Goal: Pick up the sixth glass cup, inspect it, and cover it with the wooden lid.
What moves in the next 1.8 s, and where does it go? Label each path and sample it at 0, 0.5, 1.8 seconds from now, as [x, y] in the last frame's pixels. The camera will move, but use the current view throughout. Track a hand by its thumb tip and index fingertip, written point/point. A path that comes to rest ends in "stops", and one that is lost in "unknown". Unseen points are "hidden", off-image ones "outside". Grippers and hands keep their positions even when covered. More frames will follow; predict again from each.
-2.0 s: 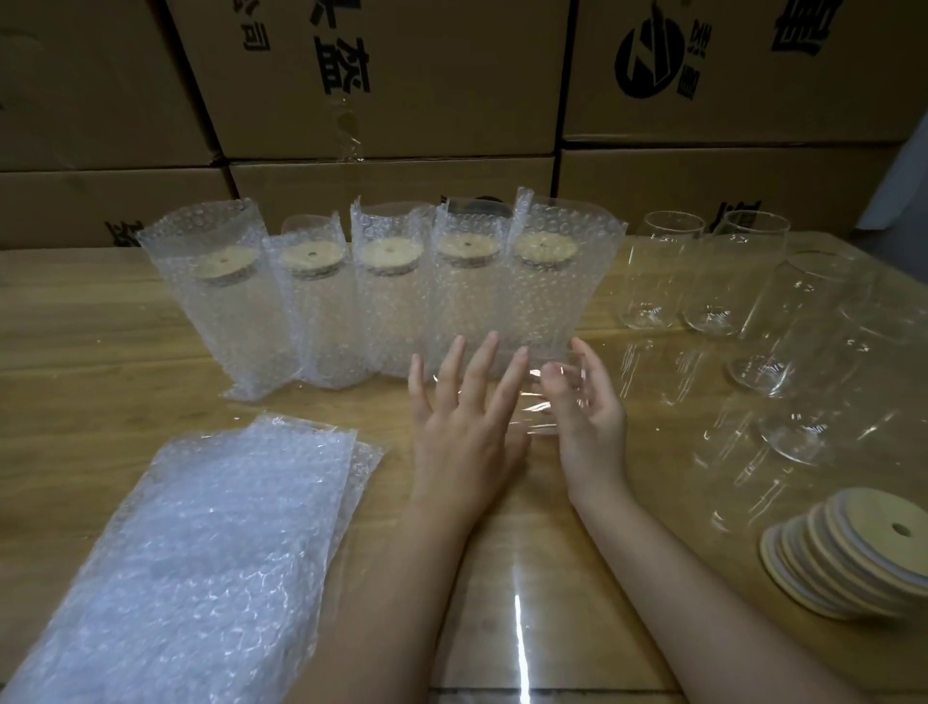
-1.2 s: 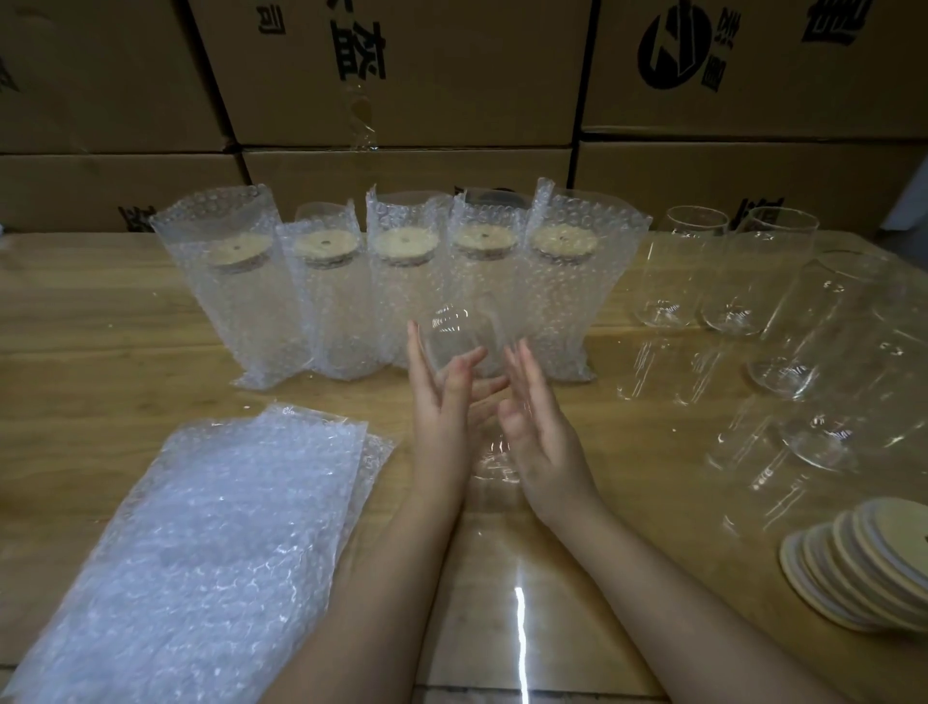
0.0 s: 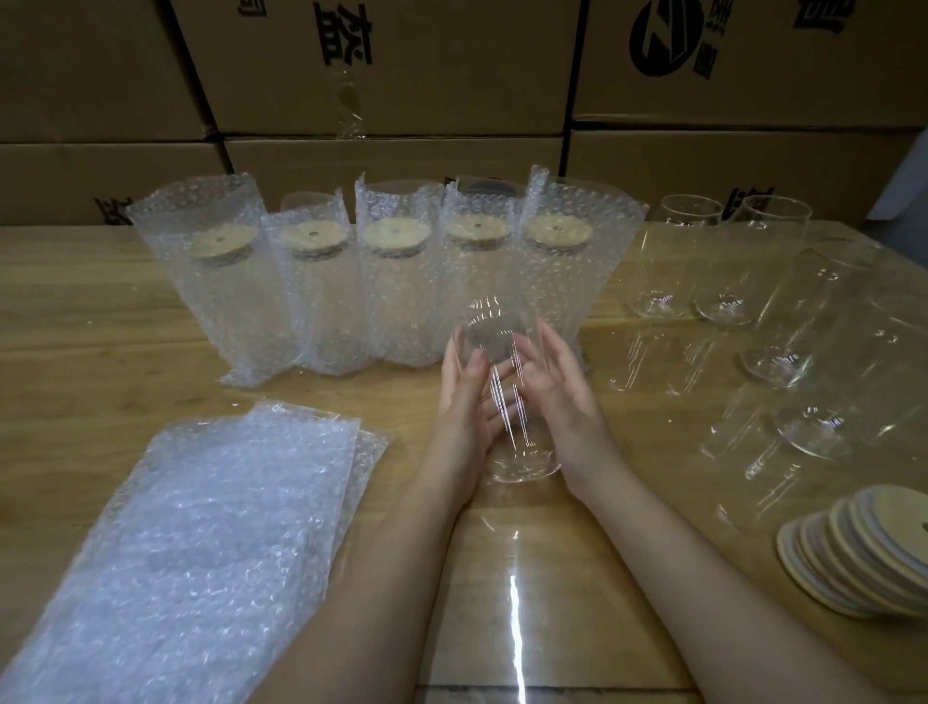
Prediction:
clear glass cup: [506, 389] [500, 392] [479, 387]
left hand: [504, 347]/[476, 315] [488, 354]/[460, 305] [435, 348]/[495, 352]
right hand: [513, 367]/[528, 319] [531, 359]/[522, 327] [446, 445]/[449, 385]

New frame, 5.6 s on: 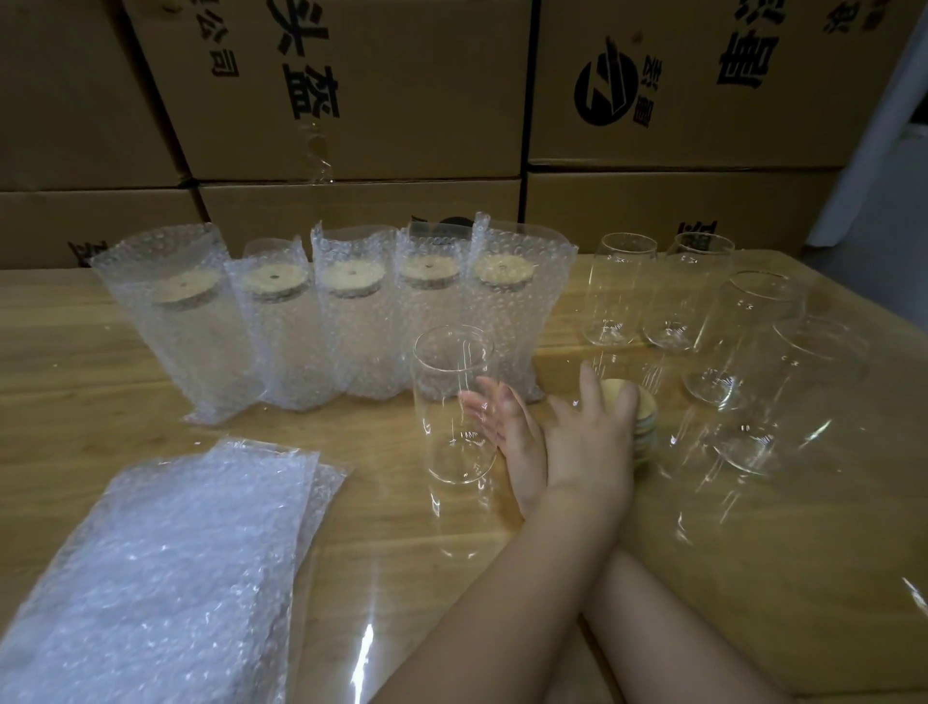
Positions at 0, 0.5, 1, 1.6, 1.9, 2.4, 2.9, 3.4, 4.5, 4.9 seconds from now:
clear glass cup: [455, 406] [455, 406] [462, 415] [459, 415] [461, 413] [462, 415] [458, 416] [456, 413] [448, 417] [436, 423]
round wooden lid: [621, 396] [565, 346] [504, 293] [459, 335] [467, 336] [470, 348] [459, 344] stops
bubble wrap bag: [167, 581] [167, 581] [167, 581] [167, 581] [167, 581] [167, 581] [167, 581] [167, 581] [167, 581] [130, 586]

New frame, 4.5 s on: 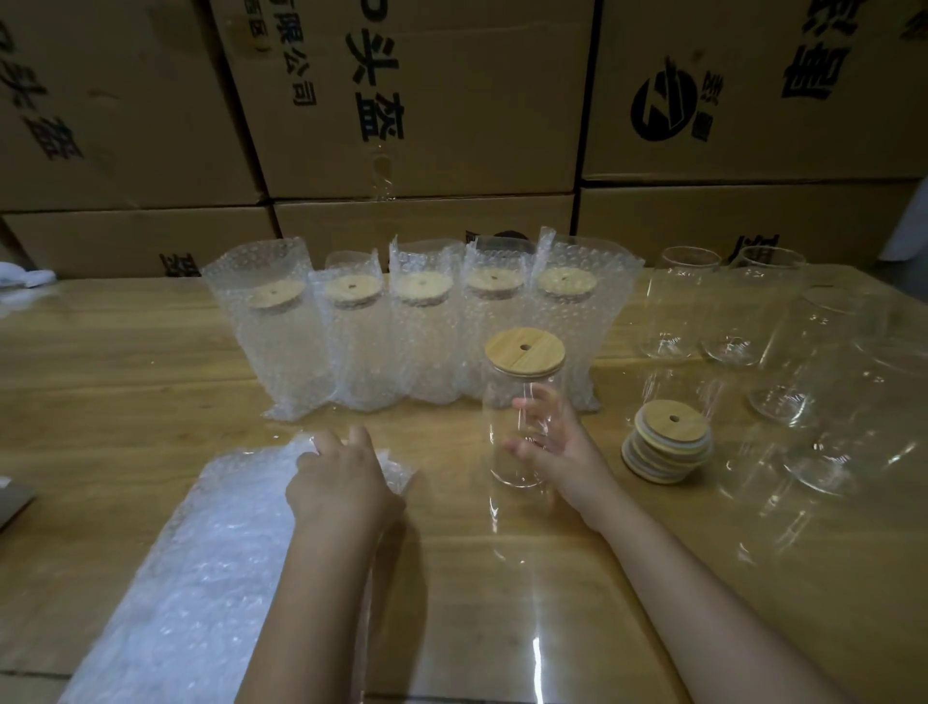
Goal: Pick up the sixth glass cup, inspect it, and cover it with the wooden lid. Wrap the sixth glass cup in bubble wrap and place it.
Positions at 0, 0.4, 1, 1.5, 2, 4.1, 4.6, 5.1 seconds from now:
bubble wrap bag: [225, 573] [234, 556] [397, 410] [501, 370] [515, 386] [404, 346] [410, 350] [517, 410]
left hand: [409, 482]/[354, 447] [345, 440]/[355, 437] [455, 307]/[475, 296] [553, 334]/[530, 361] [549, 327]/[509, 357] [614, 332]/[616, 342] [620, 360]/[631, 358] [463, 281]/[465, 304]
right hand: [505, 452]/[522, 391] [529, 421]/[545, 381] [599, 326]/[607, 292] [547, 326]/[525, 322] [537, 291]/[531, 268] unknown

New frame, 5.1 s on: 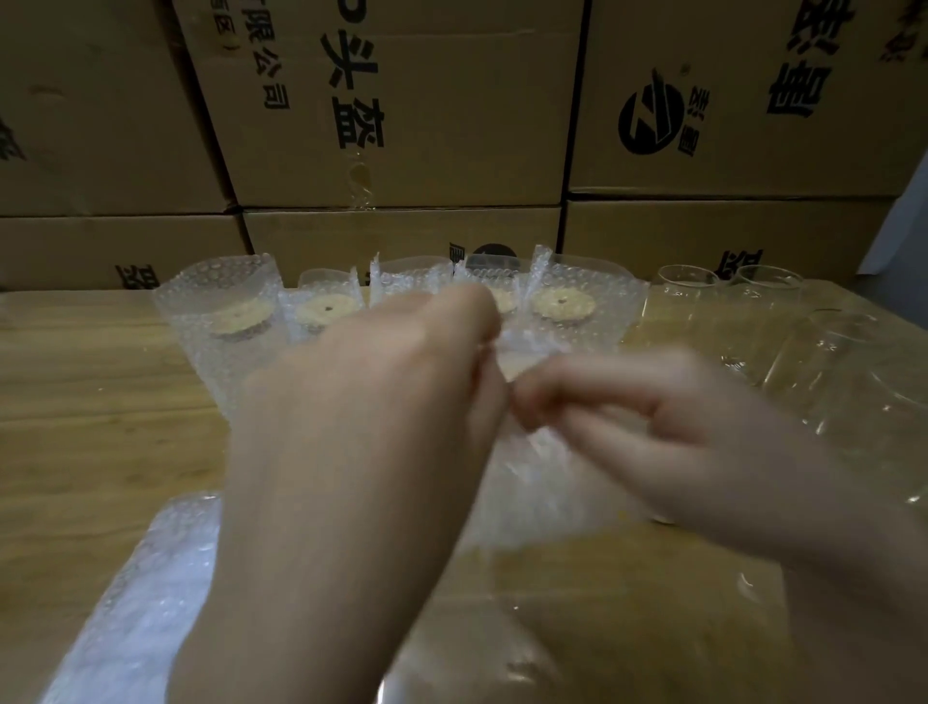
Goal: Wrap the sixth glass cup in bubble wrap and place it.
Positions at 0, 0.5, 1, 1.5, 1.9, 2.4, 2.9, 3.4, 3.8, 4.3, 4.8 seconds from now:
clear glass cup: [529, 477] [529, 477] [526, 466] [610, 351] [629, 259] [591, 298] [674, 283] [565, 376] [501, 452] [490, 481] [489, 494]
round wooden lid: hidden [533, 387] [530, 395] [644, 288] [753, 231] [692, 253] [765, 210] [603, 280] [511, 381] [487, 409] [487, 419]
bubble wrap bag: [522, 464] [418, 439] [429, 441] [414, 453] [440, 459] [456, 451] [519, 436] [515, 471] [493, 481] [490, 474] [494, 485]
left hand: [464, 323]/[465, 349] [395, 318]/[368, 303] [418, 367]/[437, 378] [403, 366]/[406, 332] [447, 370]/[467, 322] [464, 358]/[469, 369] [524, 341]/[530, 307] [483, 359]/[490, 339] [456, 365]/[467, 346] [458, 369]/[469, 347] [500, 468]/[477, 437]
right hand: [527, 413]/[506, 461] [514, 406]/[515, 397] [479, 457]/[518, 385] [579, 355]/[650, 283] [702, 242]/[740, 223] [630, 283]/[698, 240] [666, 279]/[789, 182] [541, 348]/[612, 266] [474, 447]/[508, 377] [553, 361]/[506, 352] [556, 371]/[529, 375]

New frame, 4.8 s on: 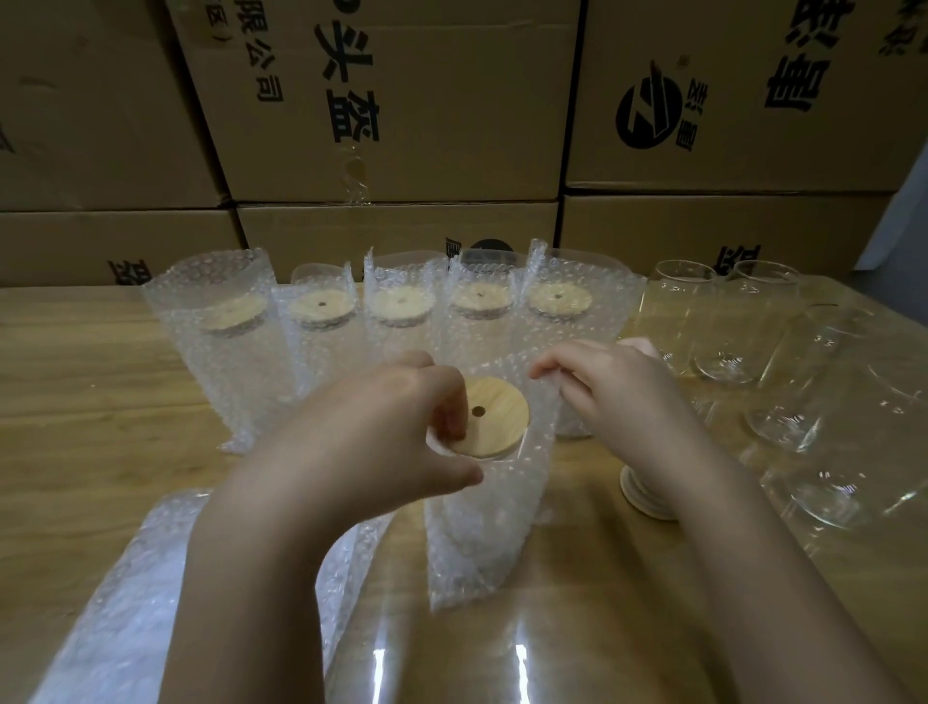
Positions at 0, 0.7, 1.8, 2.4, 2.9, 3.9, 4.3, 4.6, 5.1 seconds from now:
clear glass cup: [483, 491] [468, 438] [485, 441] [496, 449] [499, 445] [481, 438] [483, 440] [484, 439] [491, 432]
round wooden lid: [481, 415] [457, 377] [486, 375] [508, 383] [510, 375] [475, 369] [479, 369] [479, 368] [493, 371]
bubble wrap bag: [489, 482] [484, 423] [487, 449] [492, 453] [491, 450] [487, 423] [486, 423] [486, 425] [490, 418]
left hand: [495, 465]/[471, 434] [403, 359]/[397, 359] [450, 378]/[453, 367] [451, 391]/[464, 383] [451, 384]/[457, 376] [449, 395]/[457, 363] [429, 388]/[414, 360] [404, 353]/[404, 348] [405, 324]/[404, 325]
right hand: [552, 366]/[525, 371] [573, 344]/[568, 346] [462, 421]/[487, 375] [479, 425]/[482, 343] [479, 405]/[492, 327] [575, 369]/[564, 384] [585, 356]/[568, 366] [561, 351]/[551, 357] [578, 325]/[564, 326]

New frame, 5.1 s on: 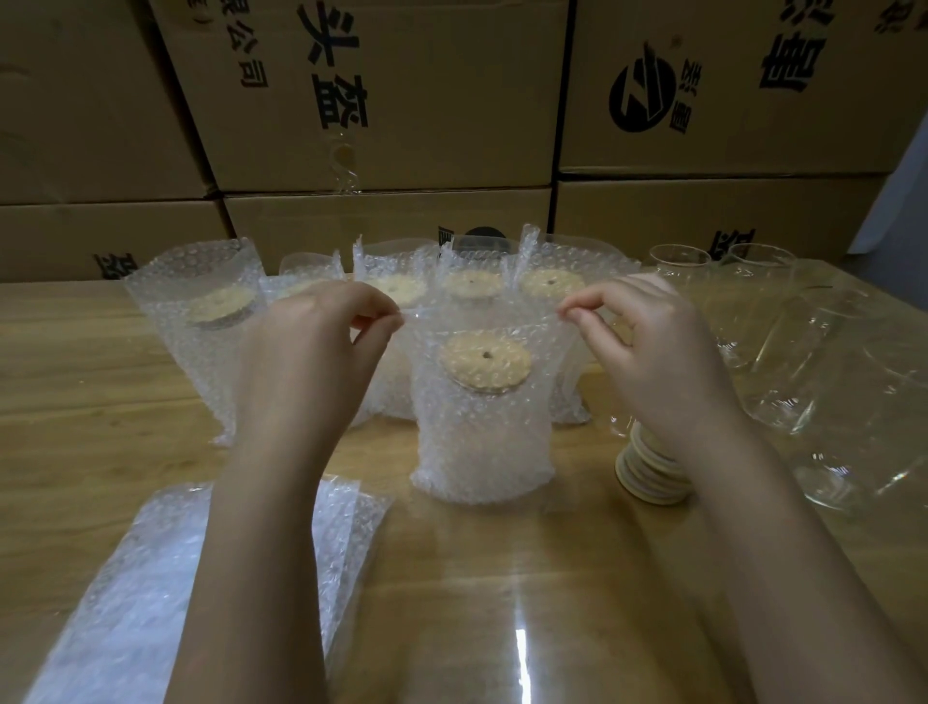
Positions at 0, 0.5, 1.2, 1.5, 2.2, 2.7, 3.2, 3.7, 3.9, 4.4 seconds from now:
clear glass cup: [484, 421] [481, 422] [475, 424] [464, 425] [449, 425] [370, 410] [227, 421] [237, 412] stops
round wooden lid: [486, 359] [480, 358] [470, 354] [464, 355] [446, 351] [344, 335] [189, 354] [205, 347] [207, 345] [213, 343]
bubble wrap bag: [483, 406] [482, 406] [480, 411] [467, 414] [454, 407] [371, 392] [221, 397] [232, 391] stops
left hand: [395, 312]/[393, 313] [397, 316]/[396, 308] [342, 440]/[301, 417] [378, 523]/[334, 459] [455, 518]/[422, 416] [405, 454]/[336, 377] [269, 430]/[173, 398] [276, 423]/[181, 391] [271, 432]/[221, 400] [264, 500]/[201, 483]
right hand: [571, 311]/[557, 312] [571, 314]/[569, 306] [465, 483]/[480, 410] [440, 490]/[469, 389] [431, 480]/[465, 405] [477, 453]/[472, 426] [494, 485]/[486, 490] [497, 481]/[488, 488] stops

